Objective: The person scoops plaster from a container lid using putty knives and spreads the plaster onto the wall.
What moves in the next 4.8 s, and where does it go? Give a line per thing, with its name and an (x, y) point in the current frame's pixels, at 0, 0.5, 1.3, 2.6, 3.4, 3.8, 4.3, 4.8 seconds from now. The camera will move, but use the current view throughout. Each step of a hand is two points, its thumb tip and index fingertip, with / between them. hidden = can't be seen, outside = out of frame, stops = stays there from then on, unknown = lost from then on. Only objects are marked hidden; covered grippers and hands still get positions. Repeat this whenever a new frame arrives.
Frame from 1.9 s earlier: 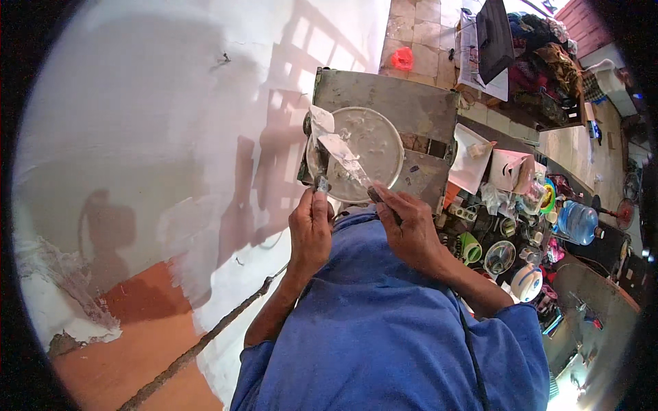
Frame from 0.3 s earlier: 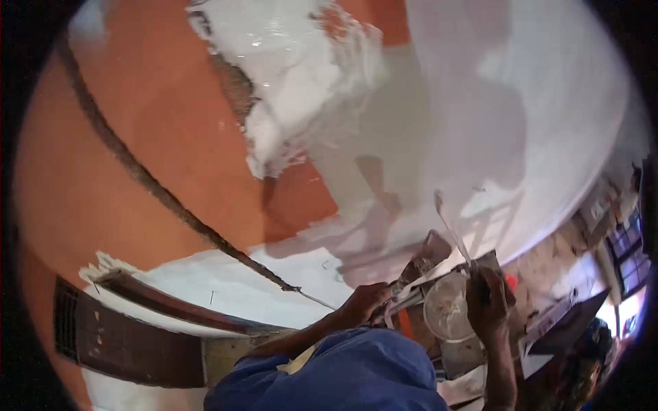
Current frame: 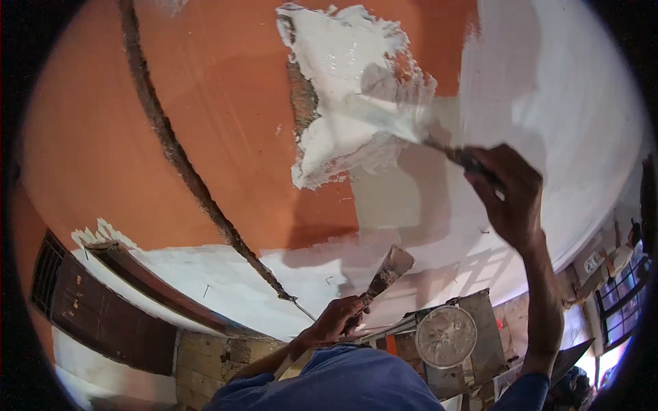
long-bladed putty knife with black handle: (427, 139) (377, 35) (370, 20) (352, 34) (411, 25) (474, 51) (422, 58) (470, 50)
right hand: (470, 171)/(467, 149) (427, 40)/(412, 27) (418, 19)/(408, 13) (416, 41)/(396, 16) (465, 45)/(457, 22) (520, 83)/(513, 54) (461, 78)/(453, 55) (498, 79)/(494, 58)

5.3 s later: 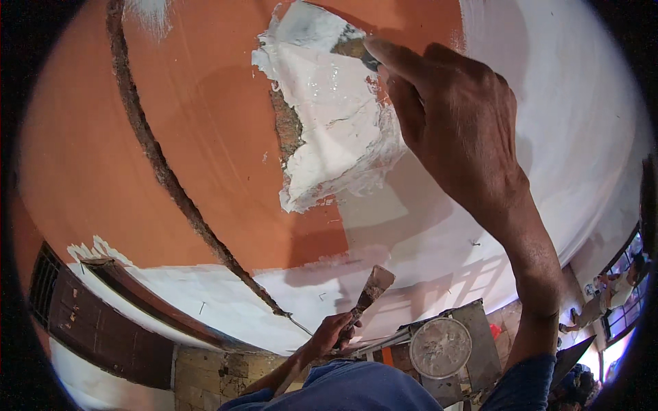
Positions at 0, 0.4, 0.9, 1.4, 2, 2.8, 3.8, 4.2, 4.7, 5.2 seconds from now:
long-bladed putty knife with black handle: (347, 45) (419, 111) (431, 149) (421, 198) (465, 382) (451, 354) (443, 372) (454, 370) (469, 352) (470, 362)
short wide putty knife with plaster-stained handle: (367, 297) (372, 298) (372, 300) (377, 305) (397, 331) (406, 339) (406, 346) (410, 336) (402, 329) (424, 333)
left hand: (349, 311)/(360, 324) (354, 310)/(364, 324) (353, 311)/(363, 325) (358, 315)/(366, 329) (384, 336)/(378, 346) (392, 345)/(380, 348) (395, 347)/(385, 358) (394, 338)/(389, 352) (384, 337)/(384, 342) (412, 337)/(407, 350)
right hand: (405, 71)/(387, 46) (468, 144)/(456, 115) (461, 183)/(457, 155) (441, 240)/(442, 215) (469, 397)/(477, 387) (460, 370)/(461, 366) (441, 392)/(450, 381) (452, 389)/(459, 377) (473, 364)/(471, 354) (472, 382)/(476, 374)

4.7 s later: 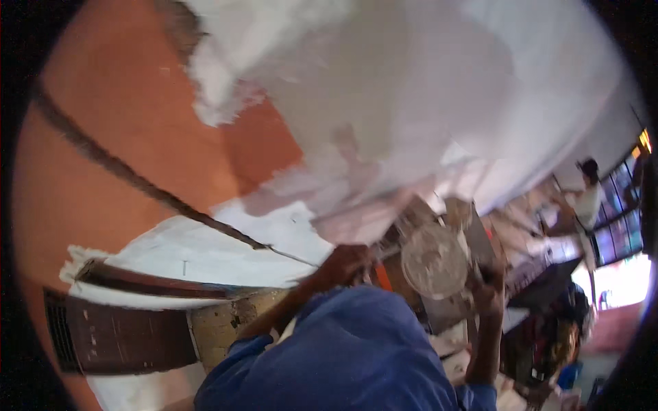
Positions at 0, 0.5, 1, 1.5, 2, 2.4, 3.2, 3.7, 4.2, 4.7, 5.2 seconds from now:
long-bladed putty knife with black handle: (471, 262) (472, 275) (434, 184) (210, 1) outside outside (454, 232) (439, 300) (434, 292) (434, 291) (453, 293)
short wide putty knife with plaster-stained handle: (391, 241) (417, 243) (361, 218) (273, 175) (267, 184) (250, 165) (359, 238) (414, 270) (422, 269) (414, 267) (400, 252)
left hand: (372, 253)/(373, 259) (403, 250)/(401, 266) (335, 231)/(344, 249) (240, 201)/(266, 222) (235, 206)/(260, 228) (219, 193)/(248, 212) (338, 242)/(342, 257) (401, 273)/(397, 289) (407, 277)/(399, 291) (391, 276)/(382, 286) (386, 257)/(380, 264)
right hand: (478, 277)/(474, 264) (479, 297)/(482, 287) (461, 207)/(460, 181) outside outside outside (478, 245)/(477, 230) (450, 312)/(443, 318) (436, 309)/(428, 315) (439, 305)/(426, 310) (452, 306)/(446, 319)

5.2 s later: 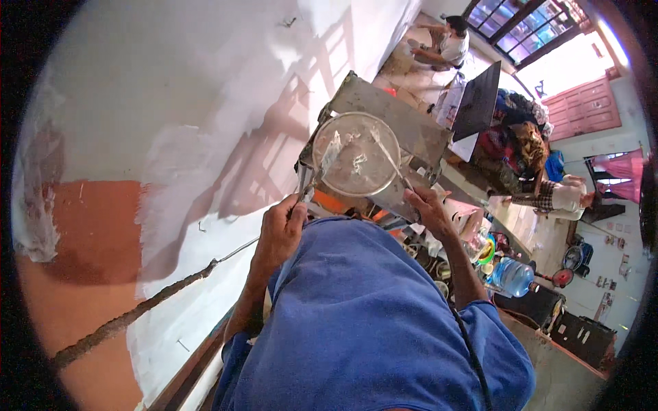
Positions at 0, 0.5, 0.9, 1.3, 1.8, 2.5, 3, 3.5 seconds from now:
long-bladed putty knife with black handle: (398, 173) (414, 175) (394, 170) (382, 170) (384, 176) (388, 186) stops
short wide putty knife with plaster-stained handle: (314, 180) (311, 134) (297, 141) (301, 140) (338, 131) (79, 155) (32, 189) (74, 209)
left hand: (304, 197)/(306, 205) (297, 151)/(306, 158) (292, 158)/(301, 163) (287, 162)/(301, 173) (337, 178)/(328, 167) (249, 243)/(244, 241) (274, 275)/(273, 276) (276, 277)/(276, 279)
right hand: (407, 188)/(410, 204) (441, 169)/(440, 160) (435, 162)/(426, 162) (403, 160)/(417, 144) (338, 160)/(335, 167) (138, 142)/(109, 120) (80, 171)/(36, 175) (128, 211)/(83, 198)

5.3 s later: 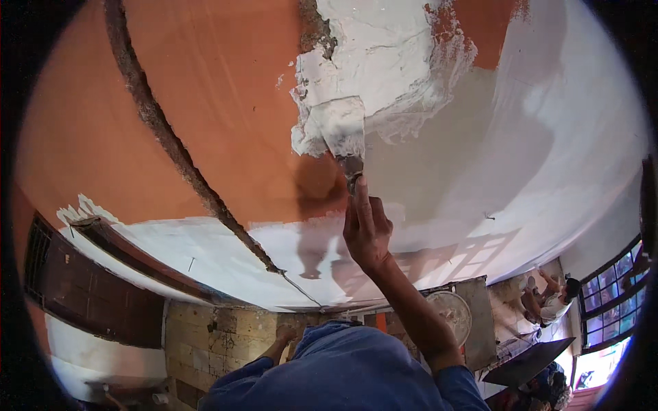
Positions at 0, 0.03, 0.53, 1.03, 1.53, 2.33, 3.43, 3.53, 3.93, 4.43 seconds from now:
short wide putty knife with plaster-stained handle: (350, 164) (342, 164) (354, 185) (350, 218) (339, 170) (409, 148) (484, 132) (458, 130) (377, 121) (419, 122)
right hand: (356, 204)/(366, 179) (348, 201)/(357, 177) (357, 220)/(365, 196) (364, 250)/(365, 227) (400, 201)/(366, 167) (471, 188)/(439, 152) (539, 172)/(512, 135) (523, 159)/(492, 124) (447, 144)/(408, 122) (475, 149)/(446, 123)

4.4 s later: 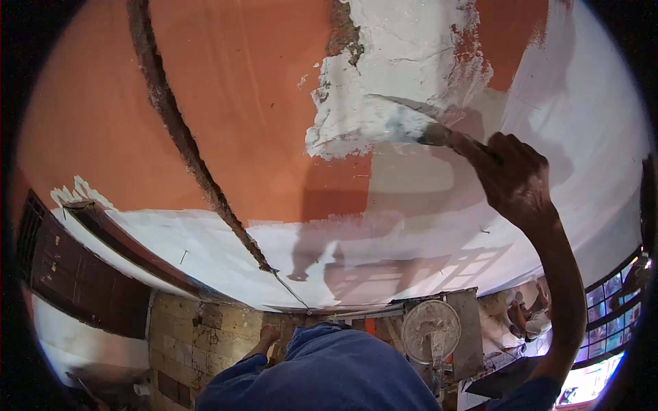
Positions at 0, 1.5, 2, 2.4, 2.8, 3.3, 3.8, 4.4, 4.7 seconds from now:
short wide putty knife with plaster-stained handle: (433, 134) (533, 275) (445, 345) (438, 331) (431, 325) (414, 311) (415, 313) (419, 333) (418, 339)
left hand: (279, 328)/(274, 332) (308, 290)/(303, 299) (423, 344)/(415, 348) (431, 344)/(424, 348) (422, 335)/(418, 337) (407, 322)/(399, 325) (409, 318)/(399, 327) (407, 338)/(394, 343) (408, 345)/(401, 345)
right hand: (482, 164)/(459, 137) (523, 275)/(535, 257) (432, 356)/(427, 357) (419, 347)/(421, 348) (417, 366)/(437, 364) (424, 375)/(434, 372) (430, 375)/(425, 382) (426, 373)/(418, 379) (421, 366)/(420, 368)

